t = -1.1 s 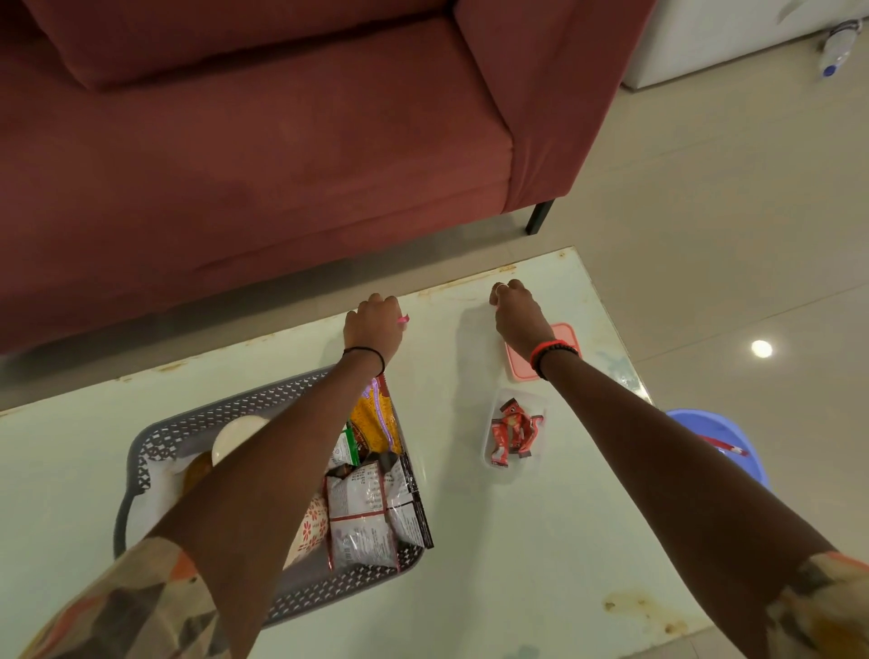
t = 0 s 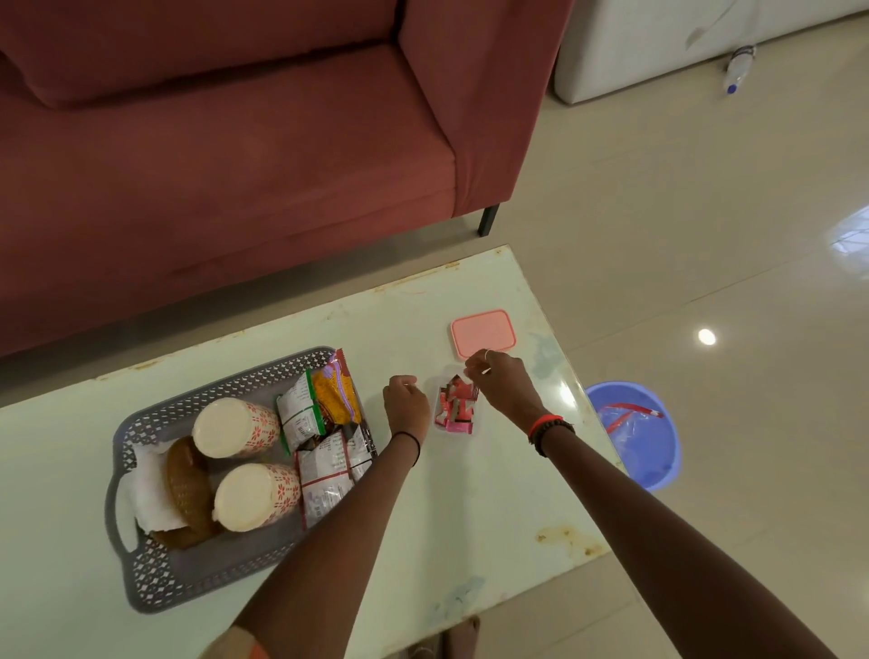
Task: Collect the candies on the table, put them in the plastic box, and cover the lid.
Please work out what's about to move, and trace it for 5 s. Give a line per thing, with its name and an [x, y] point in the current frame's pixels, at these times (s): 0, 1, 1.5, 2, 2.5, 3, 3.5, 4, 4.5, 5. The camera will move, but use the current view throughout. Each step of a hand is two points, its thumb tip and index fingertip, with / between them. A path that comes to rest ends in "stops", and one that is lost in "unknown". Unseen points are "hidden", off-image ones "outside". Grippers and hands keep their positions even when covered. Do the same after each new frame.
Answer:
pink plastic lid: [483, 334] [495, 358] [478, 381] [460, 406] [457, 400] [458, 401] [460, 403] [461, 404] [461, 404] [447, 407]
left hand: [405, 390]/[411, 381] [419, 382]/[424, 380] [457, 370]/[462, 383] [432, 371]/[431, 374] [439, 406]/[432, 388] [439, 405]/[433, 388] [439, 410]/[426, 385] [455, 447]/[427, 372] [451, 444]/[426, 372] [425, 429]/[405, 366]
right hand: [474, 369]/[470, 369] [500, 346]/[498, 332] [458, 404]/[459, 381] [480, 413]/[485, 384] [482, 401]/[481, 366] [483, 385]/[483, 381] [473, 426]/[481, 422] [488, 432]/[490, 423] [490, 428]/[494, 420] [479, 436]/[479, 427]

